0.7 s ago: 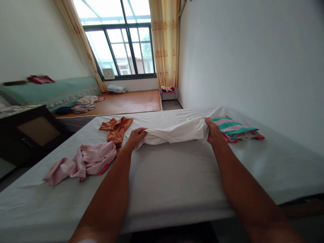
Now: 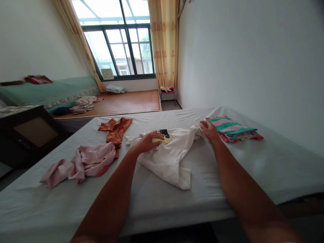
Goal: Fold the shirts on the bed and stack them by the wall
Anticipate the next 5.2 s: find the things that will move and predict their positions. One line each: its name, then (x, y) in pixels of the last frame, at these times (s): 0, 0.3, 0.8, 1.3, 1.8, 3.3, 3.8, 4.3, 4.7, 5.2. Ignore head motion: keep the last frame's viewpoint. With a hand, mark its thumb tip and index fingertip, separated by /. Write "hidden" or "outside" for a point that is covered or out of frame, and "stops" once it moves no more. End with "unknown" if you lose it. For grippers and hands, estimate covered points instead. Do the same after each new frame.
white T-shirt with cartoon print: (169, 151) (166, 151) (165, 154) (165, 153) (162, 151) (171, 150) (172, 140) (168, 135) (166, 139) (168, 142)
left hand: (158, 140)/(162, 138) (143, 135)/(141, 132) (139, 141)/(137, 136) (140, 138)/(140, 136) (126, 122)/(126, 120) (143, 126)/(143, 126) (159, 161)/(165, 155) (142, 145)/(144, 145) (139, 153)/(142, 151) (137, 151)/(139, 149)
right hand: (198, 123)/(199, 122) (190, 139)/(188, 132) (183, 144)/(181, 140) (186, 139)/(186, 143) (181, 143)/(179, 144) (193, 133)/(193, 130) (199, 132)/(195, 126) (203, 150)/(192, 142) (198, 137)/(195, 136) (204, 137)/(204, 139)

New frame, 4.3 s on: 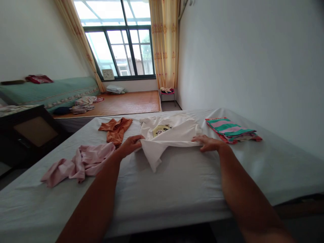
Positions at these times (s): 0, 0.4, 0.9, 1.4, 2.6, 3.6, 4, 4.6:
left hand: (143, 145)/(145, 145) (140, 153)/(143, 151) (138, 151)/(140, 149) (134, 143)/(131, 146) (139, 145)/(137, 147) (130, 137)/(127, 133) (134, 137)/(134, 133) (136, 136)/(138, 133)
right hand: (203, 151)/(192, 142) (198, 138)/(195, 137) (204, 138)/(204, 139) (203, 136)/(204, 132) (203, 139)/(203, 136) (201, 140)/(200, 138) (202, 140)/(201, 138) (205, 140)/(202, 138)

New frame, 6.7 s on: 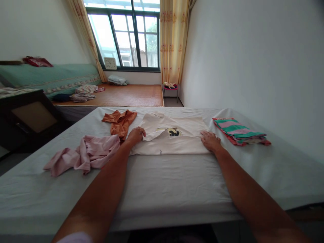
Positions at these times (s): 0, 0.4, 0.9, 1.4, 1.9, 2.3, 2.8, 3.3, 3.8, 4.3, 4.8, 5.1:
left hand: (141, 135)/(147, 135) (140, 136)/(145, 137) (148, 133)/(152, 130) (152, 137)/(152, 133) (151, 137)/(152, 132) (154, 137)/(152, 132) (157, 139)/(153, 132) (155, 137)/(153, 132) (155, 137)/(153, 132) (151, 136)/(150, 131) (151, 136)/(150, 131) (163, 140)/(163, 134)
right hand: (202, 137)/(201, 133) (203, 137)/(201, 132) (166, 139)/(163, 138) (158, 134)/(157, 130) (195, 125)/(196, 121) (197, 125)/(197, 122) (197, 125)/(197, 122) (176, 127)/(174, 123) (178, 124)/(179, 121) (174, 139)/(171, 132) (200, 130)/(201, 126) (182, 137)/(180, 131)

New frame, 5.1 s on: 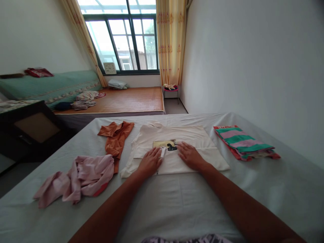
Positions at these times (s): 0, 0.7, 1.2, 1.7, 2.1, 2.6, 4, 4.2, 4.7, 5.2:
left hand: (160, 157)/(161, 149) (141, 149)/(140, 144) (159, 158)/(158, 149) (155, 155)/(158, 151) (155, 157)/(158, 151) (154, 157)/(157, 151) (143, 132)/(146, 131) (142, 123)/(143, 122) (142, 140)/(141, 138) (137, 137)/(140, 134)
right hand: (181, 152)/(179, 144) (201, 142)/(201, 136) (182, 157)/(180, 148) (203, 149)/(201, 141) (175, 144)/(172, 139) (160, 129)/(161, 125) (200, 126)/(196, 125) (203, 125)/(199, 122) (209, 141)/(203, 140) (212, 143)/(205, 141)

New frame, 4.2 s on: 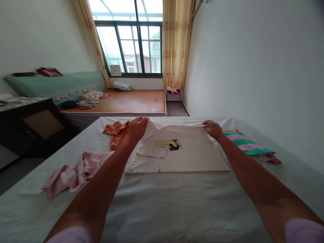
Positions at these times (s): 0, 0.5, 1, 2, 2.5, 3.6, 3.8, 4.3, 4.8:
white T-shirt with cartoon print: (175, 147) (174, 154) (175, 153) (174, 154) stops
left hand: (147, 123)/(148, 122) (145, 139)/(145, 138) (141, 136)/(144, 134) unknown
right hand: (205, 128)/(202, 125) (211, 144)/(204, 142) (214, 145)/(207, 144) (198, 142)/(194, 139) (196, 146)/(192, 142) (197, 146)/(193, 142) (196, 146)/(193, 142) (184, 140)/(181, 136) (168, 148)/(167, 146)

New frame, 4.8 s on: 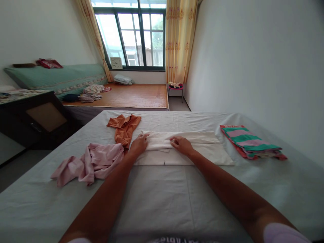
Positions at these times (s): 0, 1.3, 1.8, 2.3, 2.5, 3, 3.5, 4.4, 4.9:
white T-shirt with cartoon print: (177, 149) (181, 149) (179, 149) (179, 148) (180, 149) (174, 148) (168, 149) (162, 151) (156, 148)
left hand: (146, 141)/(149, 134) (159, 143)/(164, 142) (159, 143)/(163, 139) (159, 143)/(163, 140) (159, 143)/(163, 140) (158, 144)/(162, 141) (158, 144)/(162, 141) (164, 149)/(170, 148) (151, 141)/(150, 131)
right hand: (172, 142)/(171, 140) (192, 143)/(190, 146) (202, 139)/(200, 138) (217, 141)/(223, 141) (215, 142)/(222, 143) (199, 137)/(199, 132) (175, 137)/(178, 135) (178, 140)/(176, 134) (167, 137)/(167, 133)

